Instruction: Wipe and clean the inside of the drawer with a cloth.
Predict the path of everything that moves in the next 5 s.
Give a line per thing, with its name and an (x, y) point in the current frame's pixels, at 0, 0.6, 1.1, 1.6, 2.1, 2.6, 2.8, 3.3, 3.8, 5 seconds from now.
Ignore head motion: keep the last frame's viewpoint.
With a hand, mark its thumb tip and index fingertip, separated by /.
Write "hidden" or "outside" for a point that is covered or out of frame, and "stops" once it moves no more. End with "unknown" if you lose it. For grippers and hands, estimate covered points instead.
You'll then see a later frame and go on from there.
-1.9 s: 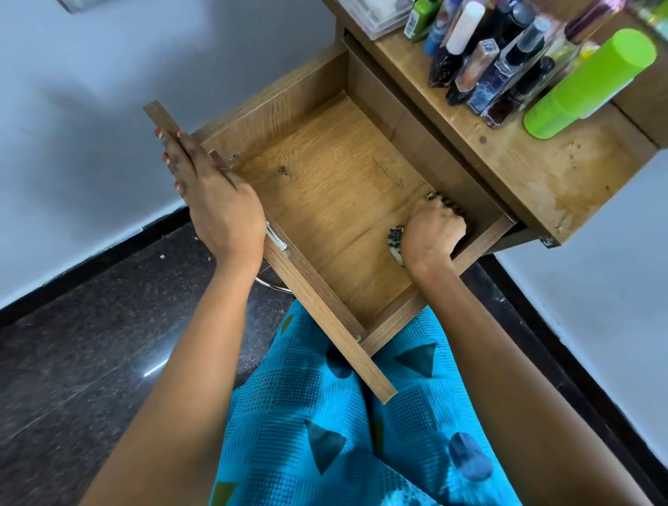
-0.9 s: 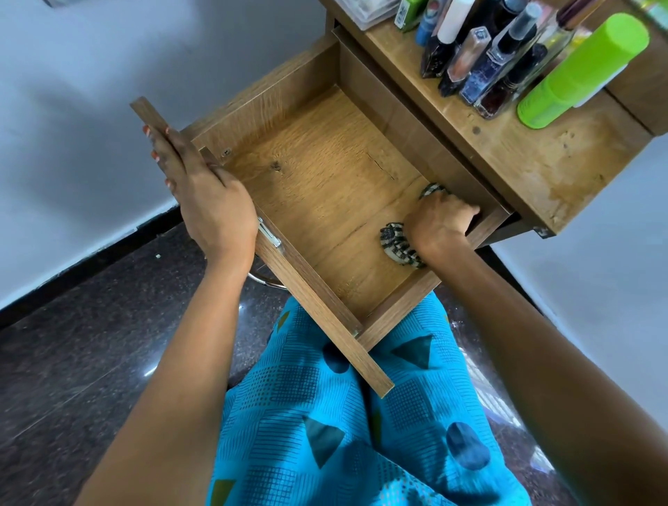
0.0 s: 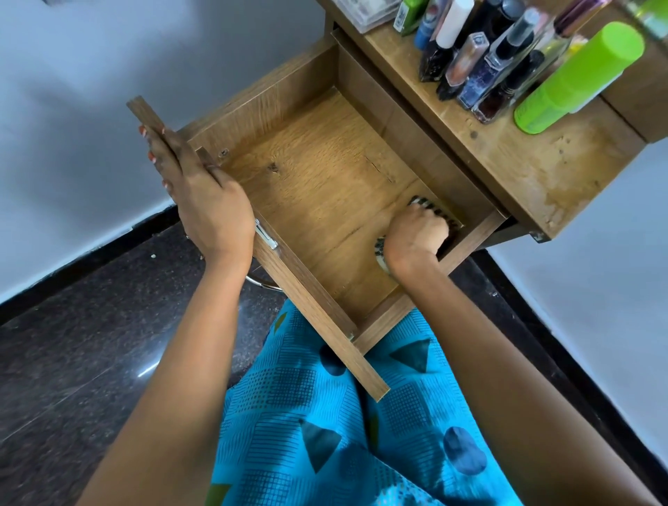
black and white checkered cloth: (392, 240) (400, 244) (384, 257) (383, 228) (319, 139) (318, 110) (324, 110) (316, 114) (260, 148) (275, 217)
right hand: (413, 226)/(419, 218) (435, 213)/(434, 203) (423, 233)/(420, 224) (415, 196)/(413, 185) (330, 103)/(324, 96) (341, 118)/(325, 98) (340, 113)/(327, 93) (332, 122)/(318, 100) (273, 160)/(255, 139) (255, 198)/(243, 179)

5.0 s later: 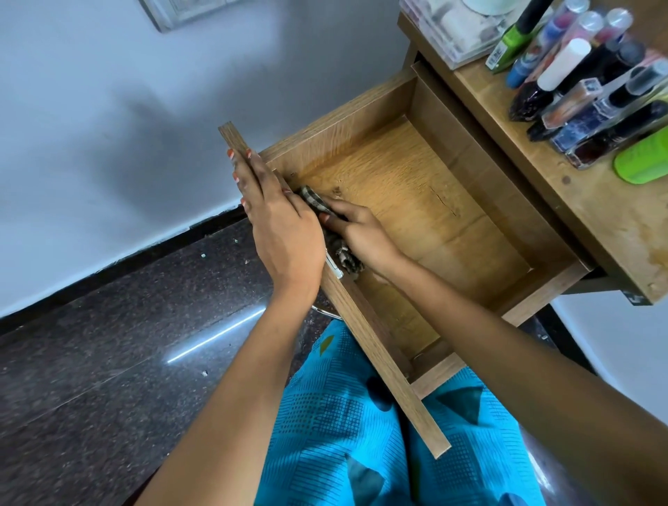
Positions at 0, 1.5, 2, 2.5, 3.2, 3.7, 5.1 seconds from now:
black and white checkered cloth: (336, 240) (373, 295) (425, 350) (436, 343) (432, 347) (474, 336) (463, 323)
right hand: (320, 220)/(309, 200) (353, 284)/(334, 251) (388, 320)/(389, 318) (395, 320)/(400, 340) (397, 317)/(395, 313) (430, 334)/(422, 336) (459, 312)/(476, 314)

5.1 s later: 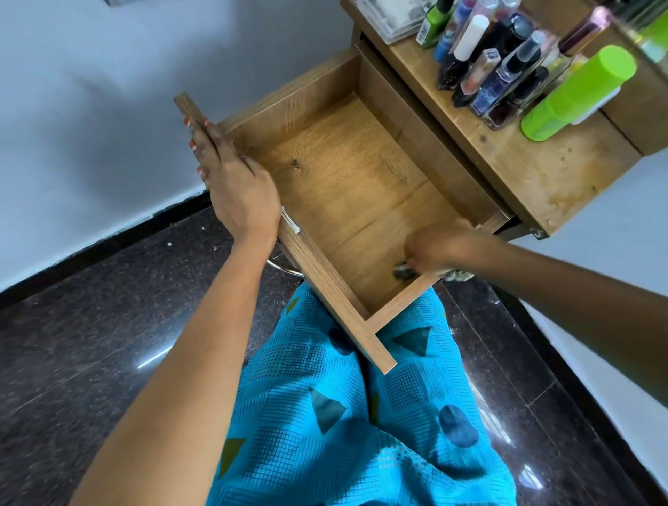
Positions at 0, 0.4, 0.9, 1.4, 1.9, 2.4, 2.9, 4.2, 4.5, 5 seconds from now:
black and white checkered cloth: (409, 271) (501, 204) (501, 205) (498, 203) (501, 205) (452, 148) (454, 190) (396, 79) (394, 83) (392, 84)
right hand: (405, 261)/(420, 263) (453, 227)/(450, 220) (458, 224)/(452, 222) (454, 223)/(453, 224) (458, 229)/(460, 227) (415, 166)/(406, 155) (463, 214)/(460, 210) (372, 103)/(357, 83) (363, 103)/(357, 89) (356, 98)/(351, 86)

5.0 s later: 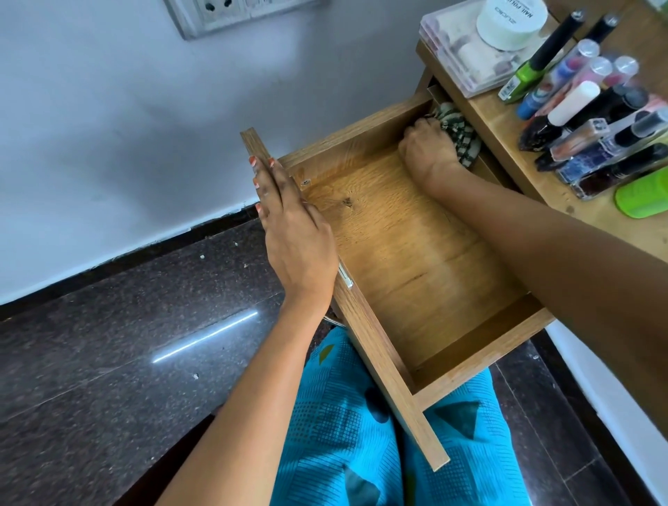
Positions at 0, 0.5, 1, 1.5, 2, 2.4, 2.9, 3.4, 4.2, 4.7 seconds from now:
black and white checkered cloth: (459, 133) (406, 164) (394, 149) (331, 187) (374, 161) (304, 178) (307, 190) (343, 181) (318, 198) (316, 202)
right hand: (418, 144)/(413, 130) (419, 171)/(414, 150) (407, 130)/(430, 111) (330, 179)/(336, 161) (381, 155)/(396, 133) (312, 195)/(301, 178) (316, 187)/(313, 189) (354, 178)/(349, 165) (320, 204)/(306, 183) (316, 190)/(291, 174)

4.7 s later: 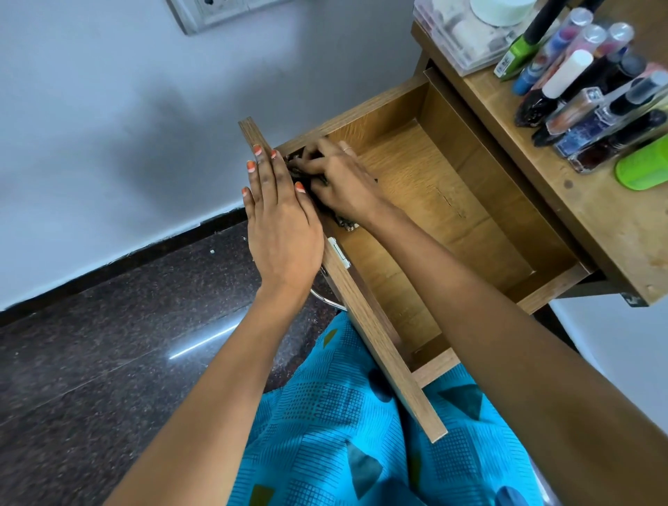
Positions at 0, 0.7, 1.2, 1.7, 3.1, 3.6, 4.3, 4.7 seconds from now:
black and white checkered cloth: (316, 188) (338, 214) (361, 249) (400, 307) (409, 338) (460, 327) (521, 280) (506, 294)
left hand: (293, 183)/(267, 146) (286, 170)/(258, 135) (289, 169)/(258, 137) (291, 178)/(263, 143) stops
right hand: (316, 176)/(291, 161) (349, 207)/(312, 203) (373, 253)/(337, 241) (430, 315)/(379, 309) (424, 339)/(400, 349) (415, 363)/(402, 339) (509, 299)/(505, 274) (493, 311)/(510, 294)

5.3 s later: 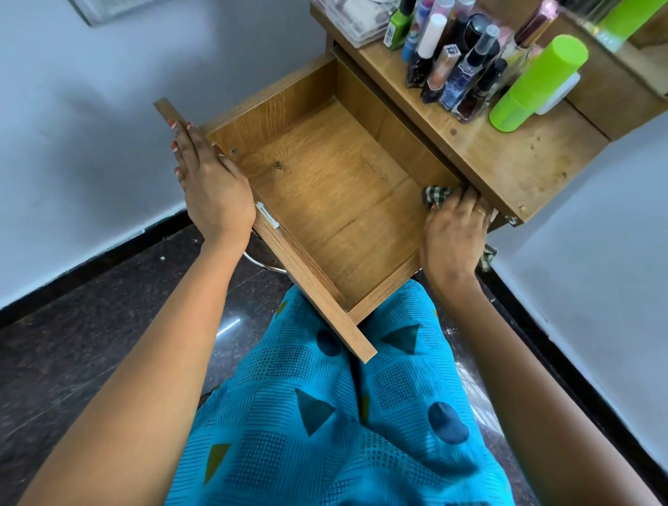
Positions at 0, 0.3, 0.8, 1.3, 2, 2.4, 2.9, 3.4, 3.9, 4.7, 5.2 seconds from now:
black and white checkered cloth: (440, 200) (445, 181) (392, 150) (325, 85) (318, 71) (242, 126) (279, 111) (224, 143) (237, 141) (349, 204) (372, 242)
left hand: (212, 148)/(180, 121) (211, 148)/(179, 120) (213, 151)/(181, 121) (214, 152)/(184, 119) (215, 158)/(184, 124) (215, 157)/(186, 124) (216, 156)/(186, 125) (217, 155)/(183, 122) (216, 155)/(184, 124) (312, 173)/(313, 179) (368, 169)/(383, 184)
right hand: (447, 210)/(467, 188) (422, 159)/(426, 146) (415, 167)/(404, 161) (342, 127)/(335, 126) (339, 68)/(343, 33) (268, 130)/(242, 104) (293, 118)/(271, 76) (219, 155)/(200, 102) (250, 149)/(218, 127) (342, 177)/(361, 154) (341, 223)/(355, 202)

